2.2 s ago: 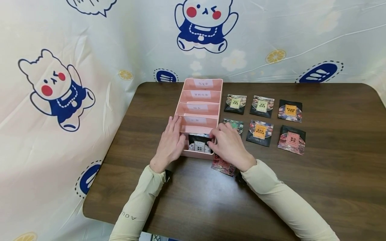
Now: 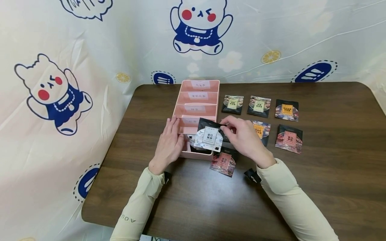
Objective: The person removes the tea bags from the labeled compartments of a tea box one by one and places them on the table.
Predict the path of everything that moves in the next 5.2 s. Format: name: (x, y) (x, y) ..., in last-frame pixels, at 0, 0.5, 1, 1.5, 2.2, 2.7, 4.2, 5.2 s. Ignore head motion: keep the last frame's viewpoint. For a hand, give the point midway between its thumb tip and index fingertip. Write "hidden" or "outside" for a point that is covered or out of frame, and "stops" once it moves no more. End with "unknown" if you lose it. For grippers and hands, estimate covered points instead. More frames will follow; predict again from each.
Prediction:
white and black tea bag: (209, 135) (224, 136) (243, 139) (257, 150) (258, 163) stops
right hand: (216, 126) (230, 126) (249, 129) (261, 142) (263, 155) (261, 158) (236, 142) (204, 137)

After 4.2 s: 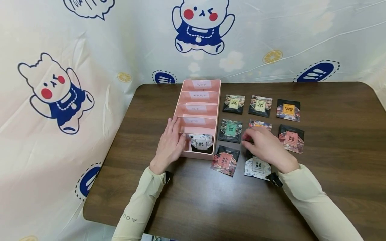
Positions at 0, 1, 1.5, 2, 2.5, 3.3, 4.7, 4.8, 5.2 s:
white and black tea bag: (201, 142) (201, 143) (201, 142) (202, 138) (202, 140) (203, 132) (229, 129) (233, 130) (251, 136)
right hand: (237, 142) (205, 136) (206, 137) (206, 132) (206, 133) (210, 128) (237, 122) (241, 122) (258, 129)

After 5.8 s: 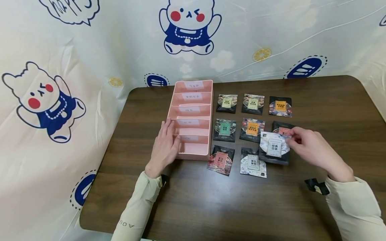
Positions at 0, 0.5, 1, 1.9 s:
white and black tea bag: (274, 148) (288, 160) (289, 167) (287, 168)
right hand: (281, 140) (294, 152) (294, 160) (292, 159)

